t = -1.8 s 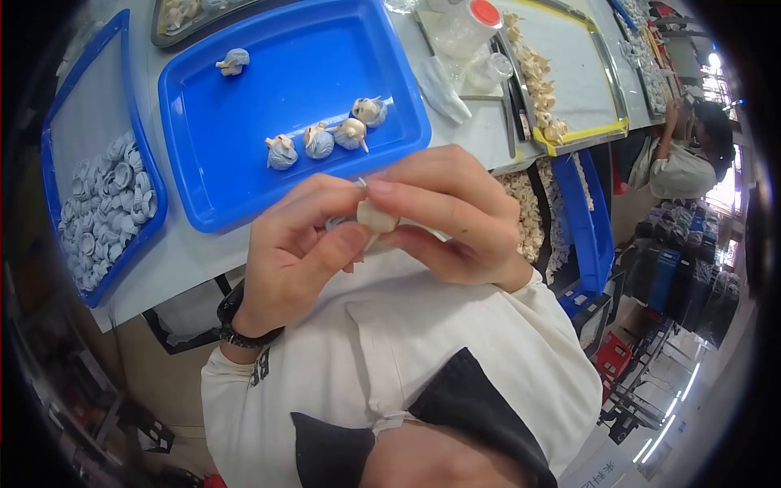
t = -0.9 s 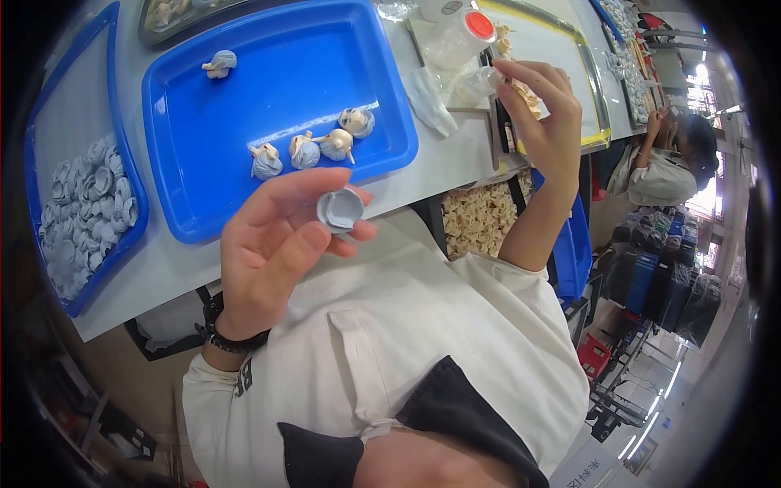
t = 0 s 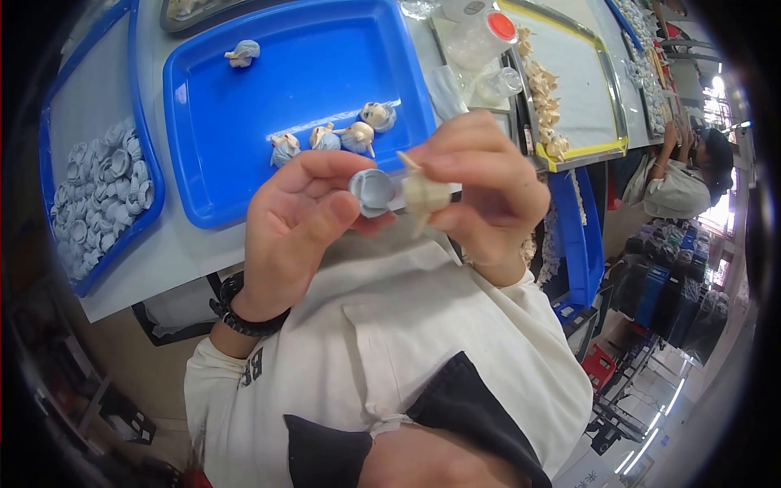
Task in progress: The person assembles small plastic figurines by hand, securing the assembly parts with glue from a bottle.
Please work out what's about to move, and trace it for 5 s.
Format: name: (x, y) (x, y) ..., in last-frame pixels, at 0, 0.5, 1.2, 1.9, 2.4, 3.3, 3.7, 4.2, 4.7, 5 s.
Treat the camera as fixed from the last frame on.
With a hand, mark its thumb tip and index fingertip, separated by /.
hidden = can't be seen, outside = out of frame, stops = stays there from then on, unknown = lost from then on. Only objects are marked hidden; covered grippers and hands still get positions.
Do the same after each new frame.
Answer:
cream figurine head with pointed ears: (423, 194) (377, 198) (375, 203) (249, 164) stops
pale blue figurine hair piece: (371, 192) (362, 200) (360, 205) (242, 154) stops
cream figurine head with pointed ears: hidden hidden hidden hidden (588, 86) (602, 102) (623, 129) (453, 149) (331, 230) (374, 213)
handful of pale blue hair pieces: hidden hidden hidden hidden hidden (65, 146) (48, 157) (58, 178) (320, 289) (336, 300)
left hand: (344, 198)/(359, 159) (338, 197)/(359, 174) (375, 226)/(368, 171) (135, 128)/(96, 92) (101, 132)/(95, 134) (91, 118)/(74, 153) (47, 116)/(45, 151) (53, 115)/(61, 135) (315, 181)/(356, 209) (340, 206)/(394, 226)
right hand: (431, 211)/(443, 158) (390, 219)/(385, 185) (382, 220)/(379, 188) (555, 83)/(552, 76) (598, 90)/(598, 79) (603, 108)/(611, 94) (627, 138)/(633, 119) (461, 188)/(471, 145) (360, 233)/(328, 211) (392, 212)/(363, 174)

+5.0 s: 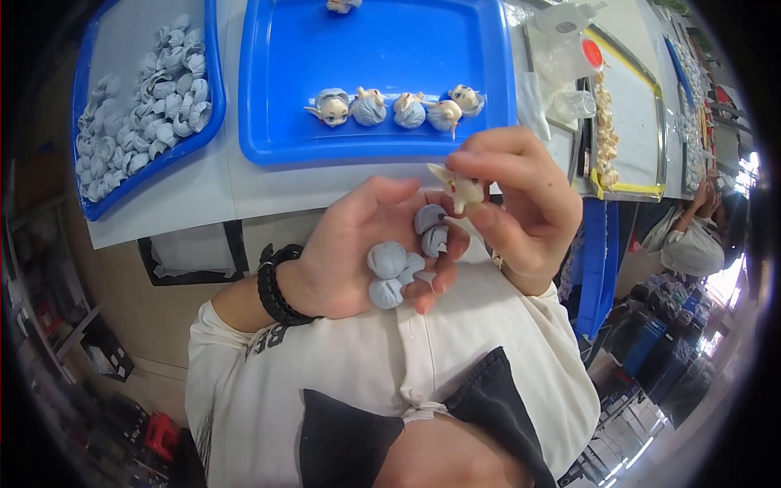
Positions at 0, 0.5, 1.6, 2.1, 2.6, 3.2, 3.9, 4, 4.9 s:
cream figurine head with pointed ears: (465, 192) (492, 200) (508, 205) (601, 114) (589, 103) (596, 111) (454, 205) (451, 206) (503, 109)
pale blue figurine hair piece: (432, 227) (429, 211) (447, 224) (440, 225) (445, 233) (443, 204) (435, 198) (437, 200) (504, 119)
handful of pale blue hair pieces: (393, 272) (390, 259) (397, 233) (376, 262) (392, 224) (382, 217) (375, 205) (373, 207) (369, 235)
left hand: (421, 177)/(467, 210) (402, 172)/(459, 234) (444, 244)/(453, 210) (417, 219)/(451, 216) (429, 268)/(433, 215) (409, 210)/(438, 182) (422, 197)/(423, 186) (419, 190)/(425, 192) (359, 140)/(426, 170)
right hand: (477, 196)/(471, 150) (478, 226)/(493, 191) (498, 219)/(526, 186) (605, 122)/(616, 104) (596, 112)/(600, 91) (596, 119)/(607, 107) (453, 232)/(463, 193) (443, 238)/(456, 192) (622, 132)/(637, 118)

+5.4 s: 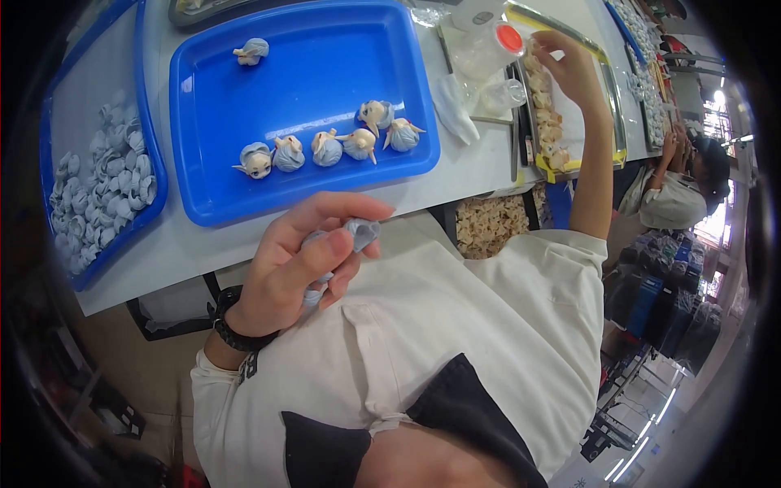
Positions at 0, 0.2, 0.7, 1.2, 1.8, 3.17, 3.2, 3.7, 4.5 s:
cream figurine head with pointed ears: (535, 46) (586, 78) (364, 243) (359, 214) (511, 168) (522, 87) (522, 86) (528, 96) (372, 232)
pale blue figurine hair piece: (360, 233) (381, 244) (339, 238) (343, 229) (375, 229) (374, 231) (375, 231) (372, 236) (356, 224)
handful of pale blue hair pieces: (316, 283) (339, 280) (322, 258) (316, 255) (334, 260) (327, 256) (327, 255) (324, 250) (305, 243)
left hand: (335, 223)/(380, 207) (362, 222)/(400, 216) (352, 265)/(374, 213) (359, 246)/(366, 216) (374, 249)/(392, 200) (371, 255)/(385, 208) (370, 255)/(383, 209) (360, 258)/(365, 214) (348, 247)/(351, 207)
right hand: (537, 52)/(531, 35) (595, 92)/(605, 63) (373, 245)/(368, 238) (381, 239)/(384, 200) (495, 184)/(523, 148) (530, 93)/(529, 70) (529, 93)/(527, 69) (530, 102)/(539, 85) (377, 262)/(373, 210)

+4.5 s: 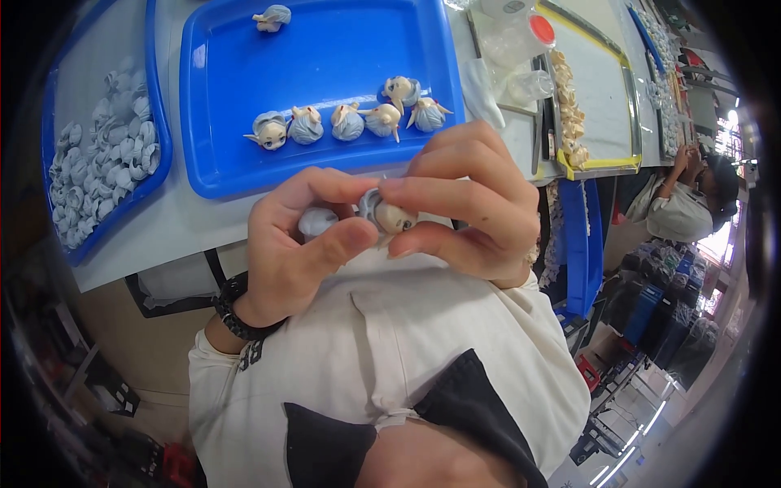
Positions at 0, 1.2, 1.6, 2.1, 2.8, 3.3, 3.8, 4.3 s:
cream figurine head with pointed ears: (394, 216) (230, 155) stops
pale blue figurine hair piece: (371, 207) (218, 156) stops
cream figurine head with pointed ears: hidden hidden hidden hidden hidden (614, 158) (393, 209) (379, 221)
pale blue figurine hair piece: hidden hidden hidden hidden (318, 221) (368, 225) (371, 240) (339, 221)
handful of pale blue hair pieces: (317, 223) (160, 268) (183, 259) (229, 260) (301, 262) (332, 265) (336, 278) (318, 243)
assembled figurine head with blue hair: (402, 91) (402, 91) (397, 114) stops
left hand: (365, 230)/(369, 188) (105, 207)/(121, 219) (135, 183)/(159, 178) (229, 145)/(224, 144) (290, 175)/(341, 184) (345, 181)/(409, 222) (345, 207)/(399, 213) (372, 250)/(374, 207)
right hand: (394, 249)/(396, 191) (412, 67)/(388, 27) (431, 116)/(409, 106) (394, 292)/(390, 295) (595, 147)/(603, 136) (624, 156)/(621, 146) (394, 231)/(397, 217) (386, 267)/(407, 184)

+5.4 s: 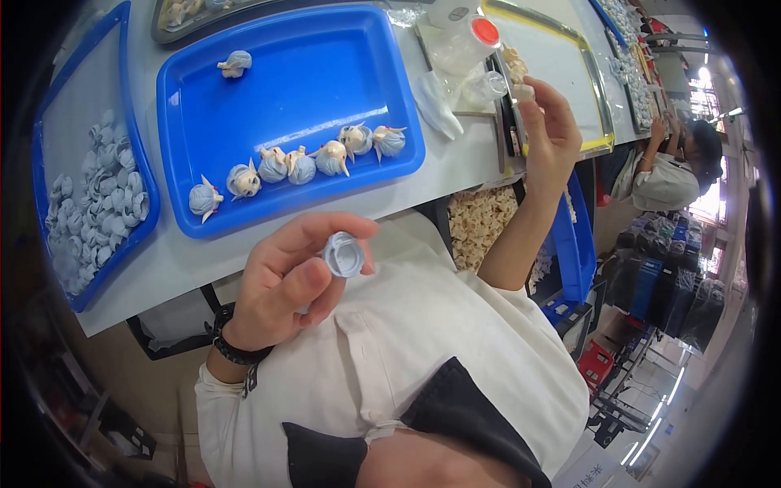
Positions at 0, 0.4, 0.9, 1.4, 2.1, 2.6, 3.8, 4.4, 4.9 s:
cream figurine head with pointed ears: (522, 94) (510, 86) (502, 82) (509, 88) (513, 87) (510, 86) (328, 226) (264, 190) (211, 158)
pale blue figurine hair piece: (344, 254) (351, 253) (346, 250) (345, 245) (338, 229) hidden (313, 230) (256, 198) (207, 170)
pale blue figurine hair piece: hidden hidden hidden hidden hidden hidden hidden (180, 270) (285, 272)
handful of pale blue hair pieces: (302, 265) (304, 264) (301, 261) (297, 256) (292, 249) hidden (268, 256) (272, 278) (276, 299)
left hand: (316, 270)/(363, 224) (319, 265)/(355, 215) (315, 260)/(350, 222) (317, 256)/(348, 213) (312, 240)/(342, 198) unknown
right hand: (528, 97)/(531, 81) (513, 89)/(515, 73) (510, 86)/(507, 67) (509, 96)/(519, 80) (517, 91)/(527, 76) (515, 92)/(521, 73) (326, 256)/(327, 194) (244, 199)/(224, 159) (511, 52)/(512, 51)

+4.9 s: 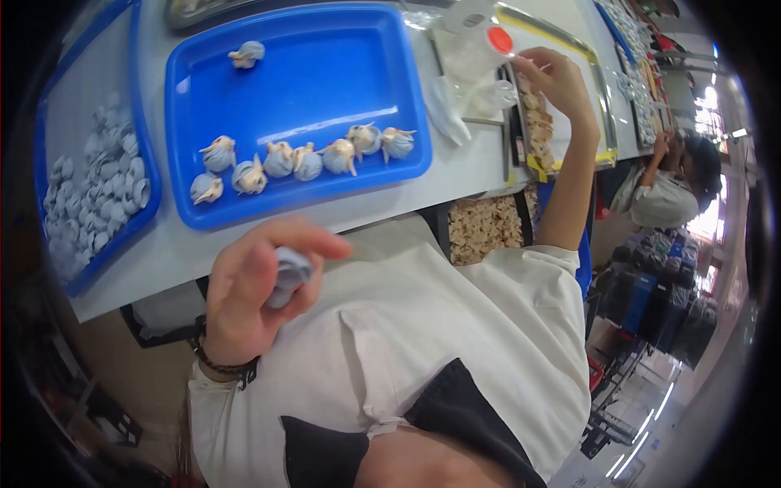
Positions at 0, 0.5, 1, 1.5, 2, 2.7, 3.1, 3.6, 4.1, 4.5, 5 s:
cream figurine head with pointed ears: hidden (584, 109) (349, 233) (348, 221) (347, 211) (570, 116) (521, 93) (513, 91) (517, 93) (524, 95) (363, 223)
pale blue figurine hair piece: (290, 267) (341, 238) (311, 242) (331, 240) (279, 233) (298, 248) (323, 245) (322, 238) (331, 235) (339, 220) (342, 224)
handful of pale blue hair pieces: (279, 294) (302, 273) (285, 269) (300, 270) (277, 263) (282, 273) (288, 271) (295, 269) (290, 262) (286, 257) (282, 250)
left hand: (247, 245)/(333, 255) (298, 215)/(351, 204) (262, 216)/(337, 199) (280, 218)/(360, 216) (207, 214)/(308, 205) (230, 266)/(326, 202) (272, 248)/(346, 201) (263, 235)/(348, 202) (292, 242)/(349, 203) (303, 229)/(339, 180) (324, 238)/(332, 198)
right hand: (523, 62)/(524, 60) (595, 115)/(575, 76) (367, 233)/(352, 207) (371, 213)/(352, 195) (364, 215)/(339, 195) (575, 115)/(572, 96) (524, 96)/(525, 79) (520, 92)/(519, 76) (516, 98)/(520, 83) (526, 100)/(533, 87) (378, 254)/(373, 202)

